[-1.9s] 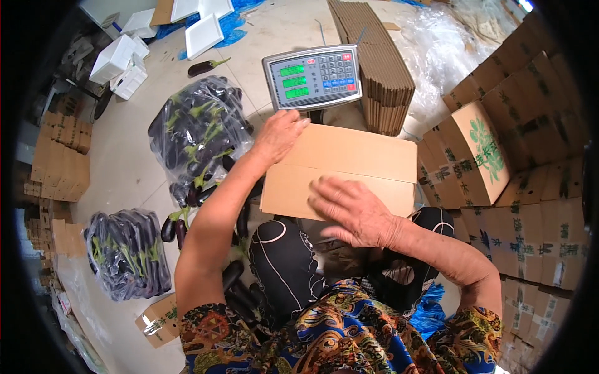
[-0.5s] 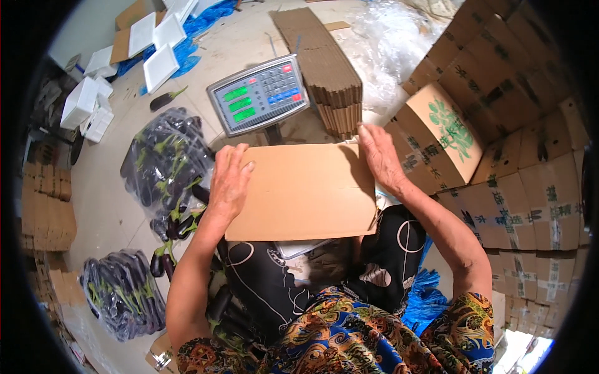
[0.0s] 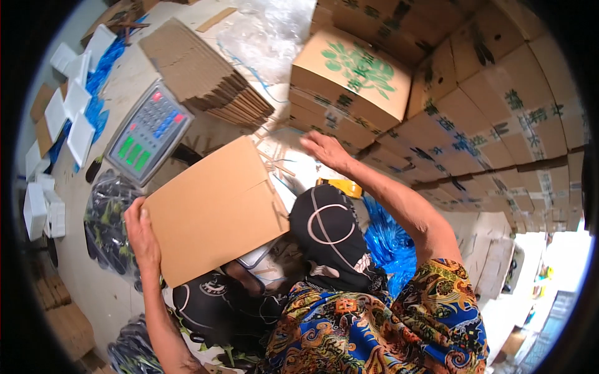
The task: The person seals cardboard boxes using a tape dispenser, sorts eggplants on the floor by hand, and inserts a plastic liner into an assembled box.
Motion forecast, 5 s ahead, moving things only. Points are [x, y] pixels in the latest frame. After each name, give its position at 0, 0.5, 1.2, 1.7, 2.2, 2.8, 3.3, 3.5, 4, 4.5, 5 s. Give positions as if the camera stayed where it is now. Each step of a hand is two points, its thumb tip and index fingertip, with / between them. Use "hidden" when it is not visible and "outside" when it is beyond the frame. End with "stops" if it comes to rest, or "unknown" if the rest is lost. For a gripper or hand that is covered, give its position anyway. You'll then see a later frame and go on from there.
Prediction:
cardboard box: [215, 211] [214, 218] [222, 212] [215, 214] [220, 219] [220, 219] [220, 219] [220, 219] [214, 217] [211, 221] [188, 236]
yellow tape dispenser: [341, 187] [333, 196] [335, 133] [197, 200] [200, 210] [183, 221] [180, 226] [175, 226] [177, 225] [178, 223] [171, 226]
left hand: [143, 211]/[142, 202] [140, 214]/[139, 207] [152, 208]/[150, 198] [159, 203]/[152, 193] [161, 224]/[185, 209] [160, 220]/[172, 224] [125, 251]/[133, 256] [139, 241]/[147, 245] [190, 223]/[192, 223] [173, 202]/[188, 191] [163, 205]/[147, 189]
right hand: [303, 142]/[306, 144] [339, 198]/[337, 186] [338, 152]/[340, 119] [236, 222]/[218, 172] [238, 227]/[215, 179] [221, 243]/[204, 188] [214, 245]/[207, 195] [208, 239]/[200, 196] [209, 235]/[196, 197] stops

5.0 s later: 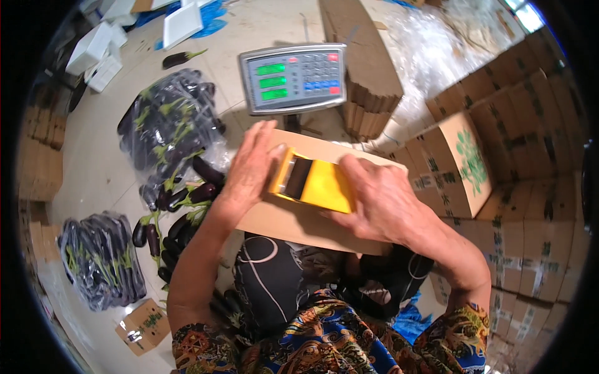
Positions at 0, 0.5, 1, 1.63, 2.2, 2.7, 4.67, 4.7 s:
cardboard box: [314, 201] [334, 197] [348, 197] [354, 196] [354, 196] [358, 197] [342, 190] [335, 188]
yellow tape dispenser: [314, 182] [408, 210] [408, 218] [395, 215] [381, 216] [372, 219] [403, 230] [403, 230]
left hand: [280, 149]/[273, 122] [276, 143]/[275, 120] [276, 142]/[271, 120] [279, 149]/[269, 124] [274, 145]/[265, 121] [272, 146]/[267, 123] [253, 134]/[241, 114] [249, 134]/[237, 113]
right hand: [335, 211]/[350, 175] [426, 235]/[438, 209] [418, 235]/[430, 216] [405, 234]/[417, 212] [384, 229]/[395, 210] [390, 233]/[397, 217] [362, 177]/[355, 175] [359, 179]/[352, 179]

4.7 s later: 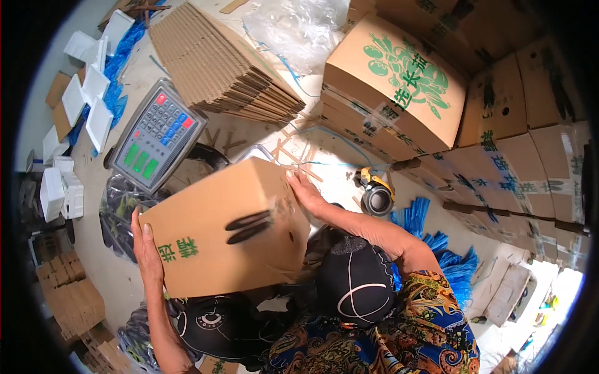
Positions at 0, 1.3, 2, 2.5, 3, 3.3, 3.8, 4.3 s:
cardboard box: [225, 231] [246, 242] [264, 230] [254, 239] [254, 253] [255, 250] [256, 248] [253, 241]
left hand: [145, 226]/[136, 209] [200, 225]/[203, 219] [222, 229]/[210, 215] [220, 251]/[198, 233] [258, 156]/[260, 141] [258, 166]/[258, 161] [228, 207]/[217, 178] [261, 292]/[259, 268]
right hand: [290, 171]/[292, 169] [265, 182]/[286, 180] [281, 185]/[275, 180] [272, 186]/[281, 164] [258, 206]/[280, 165] [259, 208]/[279, 167] [268, 196]/[296, 164] [437, 190]/[432, 183]

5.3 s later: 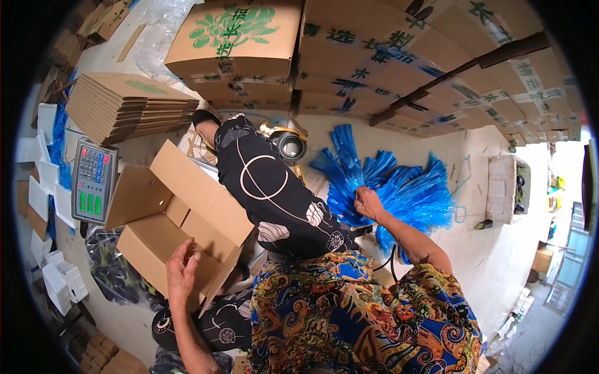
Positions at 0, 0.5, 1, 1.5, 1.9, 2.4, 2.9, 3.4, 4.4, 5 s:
blue plastic liner bag: [348, 178] [338, 171] [159, 213] [131, 243] [172, 262] [166, 269] [168, 258] [187, 262] [169, 260] [182, 255]
left hand: [196, 255]/[191, 241] [230, 265]/[222, 232] [124, 224]/[126, 208] [79, 249]/[83, 246] [95, 248]/[98, 248] [100, 249]/[102, 243] [114, 252]/[111, 246] [143, 242]/[137, 217] [93, 235]/[94, 223] [130, 225]/[132, 223]
right hand: [355, 202]/[357, 199] [335, 161]/[327, 141] [160, 154]/[145, 140] [187, 212]/[196, 204] [296, 268]/[287, 261] [226, 270]/[200, 240] [148, 216]/[150, 208] [153, 238]/[130, 220] [140, 234]/[147, 229] [140, 232]/[143, 225]

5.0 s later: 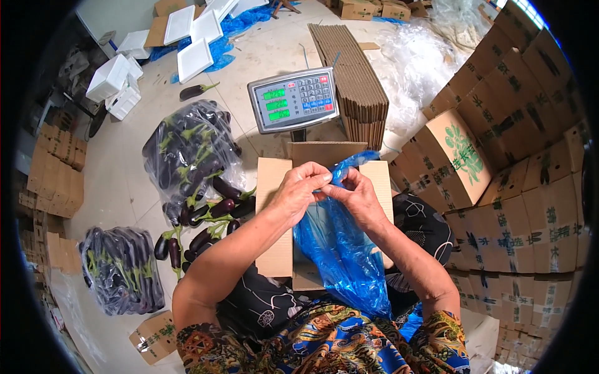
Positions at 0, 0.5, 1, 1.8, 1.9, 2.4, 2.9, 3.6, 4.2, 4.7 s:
blue plastic liner bag: [342, 238] [331, 212] [332, 199] [320, 188] [321, 189] [324, 178] [333, 180] [327, 229] [325, 215] [326, 214]
left hand: [329, 176]/[328, 175] [273, 137]/[277, 140] [235, 153]/[232, 155] [258, 171]/[259, 174] [268, 180]/[276, 182] [252, 153]/[254, 148] [324, 192]/[334, 169] [257, 318]/[258, 315] [287, 290]/[298, 277] [267, 268]/[270, 253]
right hand: [325, 187]/[335, 187] [384, 153]/[376, 155] [403, 170]/[408, 177] [381, 156]/[388, 164] [386, 164]/[390, 170] [361, 176]/[358, 159] [366, 206]/[369, 199] [407, 285]/[402, 279] [398, 250]/[399, 245] [370, 245]/[382, 204]

